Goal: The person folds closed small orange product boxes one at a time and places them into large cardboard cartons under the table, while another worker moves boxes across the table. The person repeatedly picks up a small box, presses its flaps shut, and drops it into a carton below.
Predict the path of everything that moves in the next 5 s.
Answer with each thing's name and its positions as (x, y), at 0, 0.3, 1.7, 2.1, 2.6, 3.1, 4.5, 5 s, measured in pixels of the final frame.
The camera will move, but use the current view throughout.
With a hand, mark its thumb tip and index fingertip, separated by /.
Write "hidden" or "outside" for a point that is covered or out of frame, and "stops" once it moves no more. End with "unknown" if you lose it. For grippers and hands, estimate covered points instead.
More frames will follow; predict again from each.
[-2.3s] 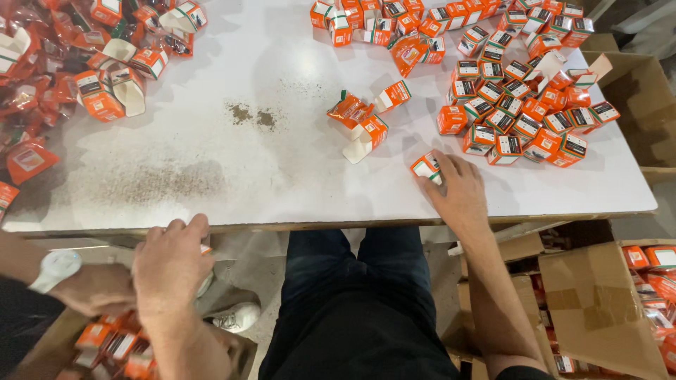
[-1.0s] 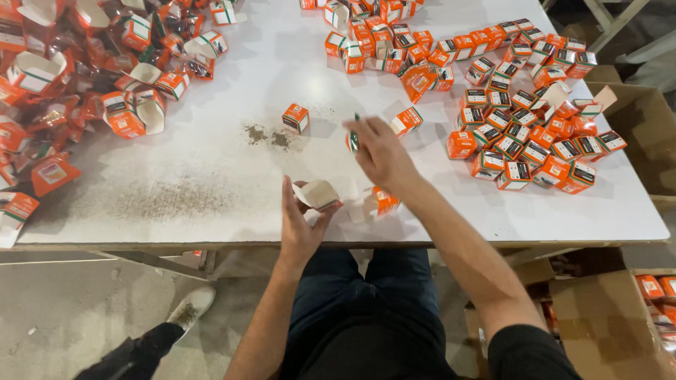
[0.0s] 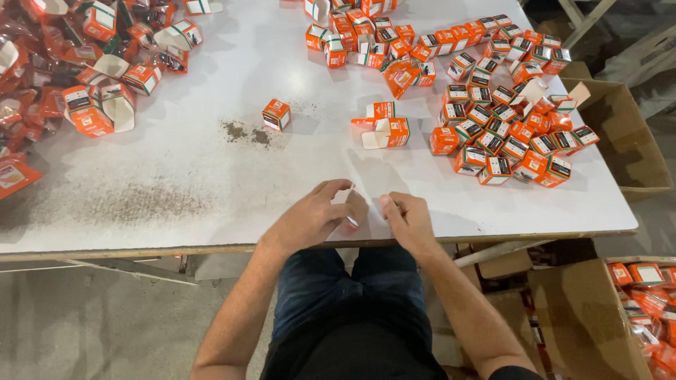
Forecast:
small orange product box: (352, 209) (360, 206) (354, 201) (357, 198) (359, 197) (363, 198) (362, 207) (407, 219)
orange plastic pouch: (387, 203) (390, 198) (358, 203) (357, 201) (360, 203) (365, 200) hidden hidden
small orange product box: (389, 132) (389, 132) (389, 132) (389, 132) (389, 132) (389, 132) (389, 132) (350, 249)
left hand: (342, 222)/(352, 214) (337, 216)/(351, 200) (360, 221)/(354, 176) (361, 219)/(359, 182) (361, 220)/(356, 197) (358, 221)/(361, 198) (356, 223)/(355, 218) (371, 215)/(363, 157)
right hand: (381, 199)/(382, 211) (377, 195)/(382, 186) (370, 209)/(358, 188) (362, 202)/(364, 190) (364, 214)/(362, 194) (367, 212)/(382, 183) (365, 226)/(357, 208) (406, 230)/(403, 213)

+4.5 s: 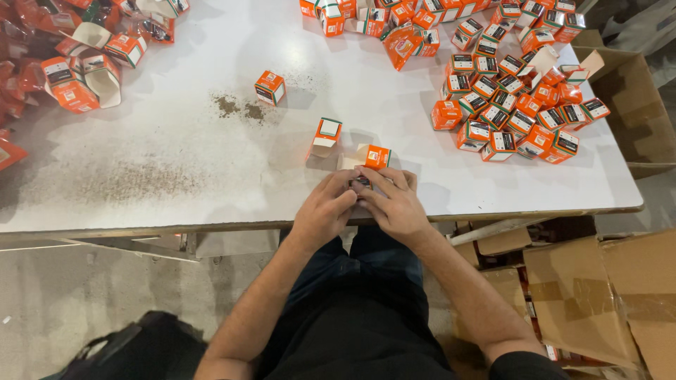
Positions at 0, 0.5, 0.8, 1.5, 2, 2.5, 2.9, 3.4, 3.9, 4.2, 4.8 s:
small orange product box: (360, 185) (407, 196) (427, 142) (448, 126) stops
small orange product box: (326, 135) (326, 135) (378, 165) (269, 109) (249, 100) (264, 134) (296, 174) (327, 181) (348, 177) (354, 171) (343, 180)
small orange product box: (374, 157) (347, 227) (336, 252) hidden hidden hidden hidden hidden hidden hidden hidden
orange plastic pouch: (401, 45) (401, 45) (401, 45) (401, 45) (355, 83) (359, 164) (451, 196) (363, 135) (373, 175) (372, 178) (347, 182)
small orange product box: (428, 42) (428, 42) (428, 42) (428, 42) (416, 80) (411, 155) (422, 171) (422, 171) hidden hidden hidden
left hand: (353, 202)/(352, 196) (369, 193)/(361, 132) (388, 225)/(384, 185) (278, 129)/(270, 103) (268, 141)/(261, 110) (286, 159)/(263, 126) (321, 185)/(293, 144) (328, 199)/(314, 168) (339, 199)/(335, 178) (353, 193)/(345, 165) (353, 197)/(349, 158)
right hand: (363, 205)/(355, 185) (405, 208)/(402, 191) (430, 156)/(432, 136) (383, 108)/(386, 96) (348, 91)/(363, 75) (363, 165)/(351, 156) (429, 185)/(441, 170) (347, 132)/(348, 107) (365, 166)/(366, 162) (358, 184)/(372, 162) (365, 193)/(352, 172)

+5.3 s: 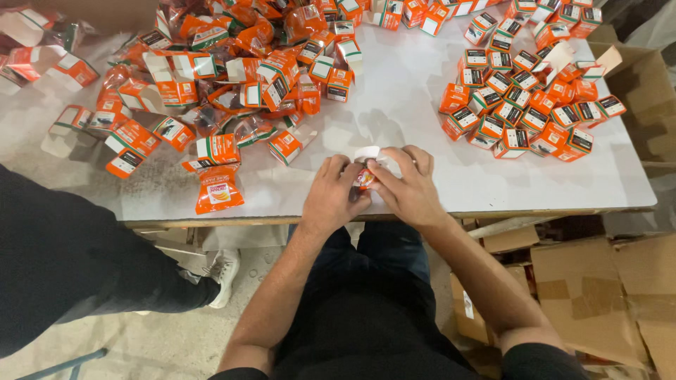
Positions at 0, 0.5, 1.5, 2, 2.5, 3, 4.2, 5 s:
small orange product box: (365, 174) (370, 169) (369, 180) (450, 136) (456, 139) stops
orange plastic pouch: (219, 191) (219, 191) (219, 191) (222, 200) (351, 215) (387, 198) (359, 203) (390, 200)
small orange product box: (286, 146) (286, 146) (286, 146) (286, 146) (286, 146) hidden (330, 191) (360, 186)
orange plastic pouch: hidden hidden hidden (264, 152) (264, 152) (264, 152) (252, 144) (303, 124)
left hand: (365, 195)/(360, 164) (363, 193)/(366, 175) (368, 199)/(364, 177) (257, 207)/(234, 185) (344, 204)/(348, 203) (265, 182)/(253, 156) (267, 157)/(273, 142) (292, 126)/(309, 108)
right hand: (373, 184)/(371, 164) (373, 185)/(389, 156) (375, 189)/(371, 177) (438, 156)/(446, 134) (330, 223)/(341, 189) (389, 183)/(382, 175) (343, 212)/(337, 182) (374, 189)/(375, 181)

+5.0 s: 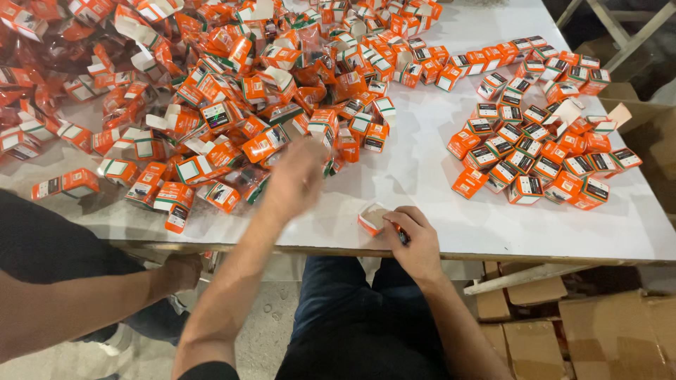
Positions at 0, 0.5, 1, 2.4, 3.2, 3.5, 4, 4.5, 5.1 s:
orange plastic pouch: (402, 235) (403, 236) (411, 233) (382, 216) hidden hidden hidden hidden hidden
small orange product box: (374, 220) (372, 221) (383, 222) (382, 218) (384, 219) (386, 224) (385, 223) (447, 166) (454, 157)
orange plastic pouch: (325, 164) (316, 172) (316, 172) (316, 172) (316, 172) (316, 172) (316, 172) (315, 169) (370, 215)
left hand: (315, 164)/(331, 149) (355, 238)/(359, 224) (383, 236)/(375, 219) (383, 235)/(368, 206) (378, 238)/(377, 222) (379, 237)/(372, 214) (380, 237)/(378, 215) (346, 210)/(340, 181) (364, 203)/(363, 191)
right hand: (387, 225)/(388, 217) (390, 226)/(385, 209) (396, 218)/(395, 209) (385, 226)/(388, 217) (390, 224)/(393, 206) (389, 236)/(386, 217) (388, 227)/(388, 216) (438, 183)/(441, 164) (365, 227)/(370, 190)

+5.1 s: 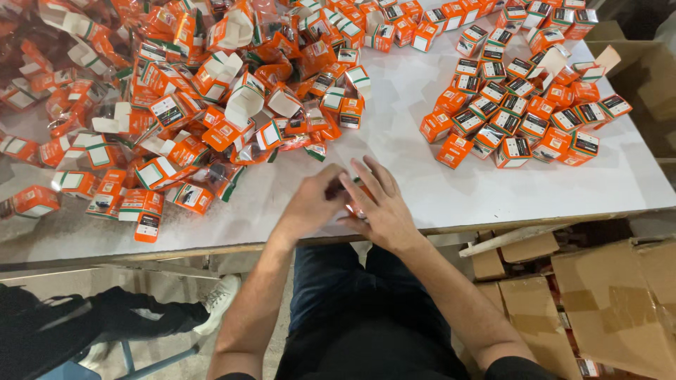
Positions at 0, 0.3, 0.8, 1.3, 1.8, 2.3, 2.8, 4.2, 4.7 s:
orange plastic pouch: (352, 201) (373, 212) (395, 207) (377, 209) (386, 209) (361, 194) (359, 200) (366, 192) hidden
small orange product box: hidden hidden (342, 194) (361, 205) (358, 199) (356, 193) (357, 198) (364, 192) (363, 202)
left hand: (344, 188)/(341, 175) (300, 119)/(311, 99) (336, 185)/(337, 176) (361, 218)/(345, 213) (365, 216)/(355, 183) (363, 215)/(354, 181) (366, 216)/(357, 181) (359, 216)/(363, 197) (359, 216)/(349, 197)
right hand: (347, 214)/(348, 175) (360, 224)/(367, 192) (393, 189)/(391, 195) (375, 197)/(379, 190) (395, 226)/(397, 193) (366, 211)/(361, 195) (367, 204)/(362, 186) (375, 204)/(370, 192) (370, 216)/(365, 198)

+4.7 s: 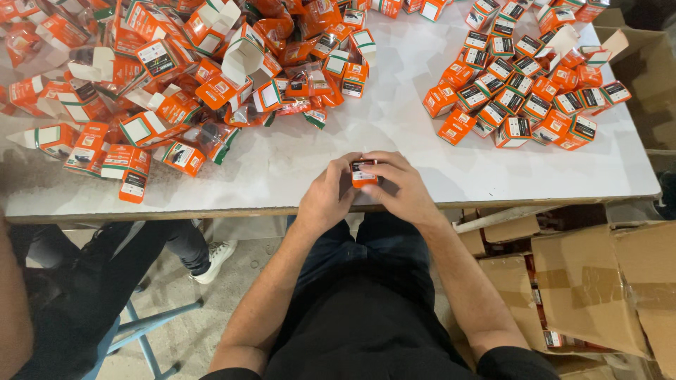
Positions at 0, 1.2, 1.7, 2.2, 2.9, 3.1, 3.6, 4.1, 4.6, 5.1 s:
small orange product box: (363, 172) (366, 175) (366, 175) (413, 56) stops
orange plastic pouch: (313, 82) (313, 82) (313, 82) (313, 82) (372, 170) (387, 178) (401, 177) (394, 172) (410, 176) (371, 167)
small orange product box: hidden hidden hidden hidden (299, 109) (333, 146) (369, 176) (363, 180) (367, 166) (362, 167)
left hand: (357, 187)/(349, 166) (357, 190)/(357, 165) (356, 195)/(358, 187) (279, 112)/(280, 73) (307, 131)/(280, 100) (336, 167)/(322, 127) (363, 197)/(363, 159) (354, 199)/(349, 184) (362, 189)/(358, 155) (361, 188)/(359, 157)
right hand: (369, 187)/(366, 168) (371, 186)/(370, 177) (374, 196)/(369, 186) (370, 121)/(371, 106) (377, 180)/(369, 166) (389, 180)/(383, 171) (380, 172)/(390, 162) (379, 167)/(380, 159) (397, 184)/(422, 154) (363, 177)/(374, 155)

